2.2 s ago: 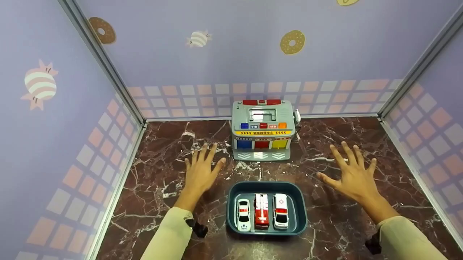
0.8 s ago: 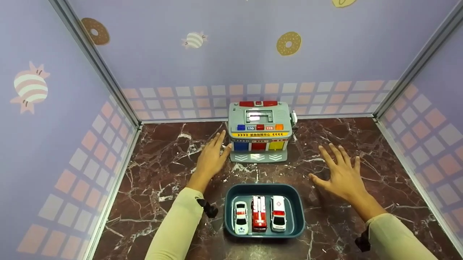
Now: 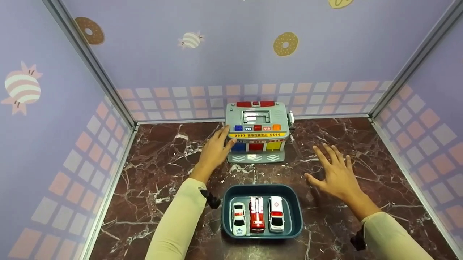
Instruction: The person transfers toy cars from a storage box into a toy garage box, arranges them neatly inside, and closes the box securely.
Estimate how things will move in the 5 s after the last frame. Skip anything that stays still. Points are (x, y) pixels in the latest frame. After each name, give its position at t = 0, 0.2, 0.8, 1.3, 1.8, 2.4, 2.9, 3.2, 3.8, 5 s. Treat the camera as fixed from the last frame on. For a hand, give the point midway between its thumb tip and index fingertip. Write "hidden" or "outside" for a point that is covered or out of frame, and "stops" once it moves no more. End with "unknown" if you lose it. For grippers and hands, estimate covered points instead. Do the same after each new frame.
right hand: (306, 157) (307, 157) (305, 156) (300, 157) (296, 150) (291, 143) (288, 139) (285, 138) (280, 135) (278, 132)

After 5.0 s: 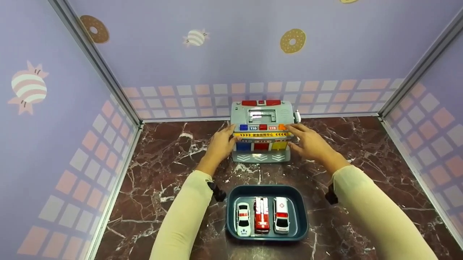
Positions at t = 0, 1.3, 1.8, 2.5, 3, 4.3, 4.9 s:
right hand: (284, 131) (291, 133) (289, 133) (286, 133) (293, 139) (293, 166) (288, 180)

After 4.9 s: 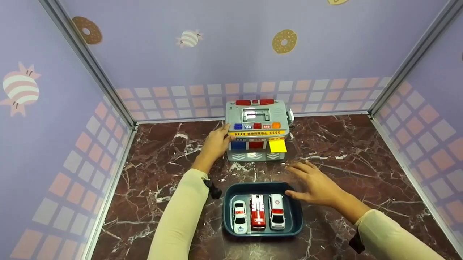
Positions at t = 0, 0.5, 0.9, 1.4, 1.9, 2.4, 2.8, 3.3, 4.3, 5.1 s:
white toy ambulance: (276, 211) (276, 211) (276, 211) (276, 211) (276, 211) (276, 213) (276, 212) (278, 206) (288, 182) (295, 173)
right hand: (283, 177) (281, 191) (277, 200) (272, 208) (270, 208) (269, 208) (266, 212) (269, 205) (279, 182) (285, 172)

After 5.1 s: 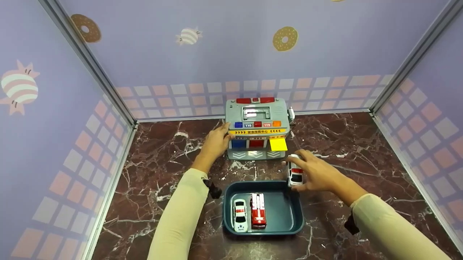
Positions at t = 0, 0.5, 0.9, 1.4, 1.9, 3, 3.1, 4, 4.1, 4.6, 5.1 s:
white toy ambulance: (295, 172) (297, 166) (296, 167) (287, 168) (281, 167) (277, 163) stops
right hand: (286, 171) (289, 165) (288, 166) (279, 166) (273, 166) (270, 162) stops

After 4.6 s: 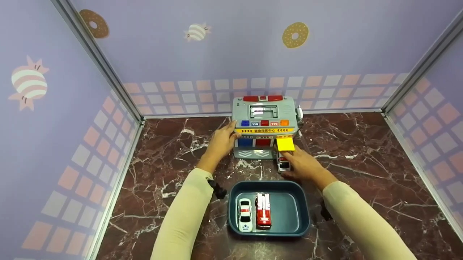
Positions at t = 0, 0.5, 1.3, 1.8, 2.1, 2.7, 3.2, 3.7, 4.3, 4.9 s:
white toy ambulance: (284, 161) (283, 162) (283, 159) (281, 157) (281, 156) (280, 156) (280, 154) (279, 153) (278, 151) hidden

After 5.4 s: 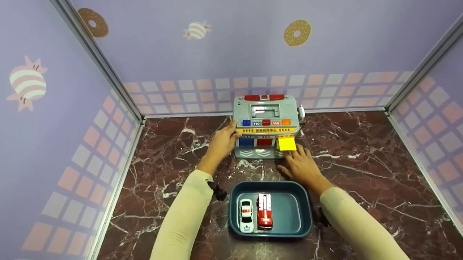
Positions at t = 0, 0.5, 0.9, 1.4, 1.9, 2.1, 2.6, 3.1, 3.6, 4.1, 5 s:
right hand: (279, 156) (277, 154) (277, 152) (280, 156) (283, 157) (285, 158) (290, 157) (294, 151) (295, 143) (290, 139) (287, 134)

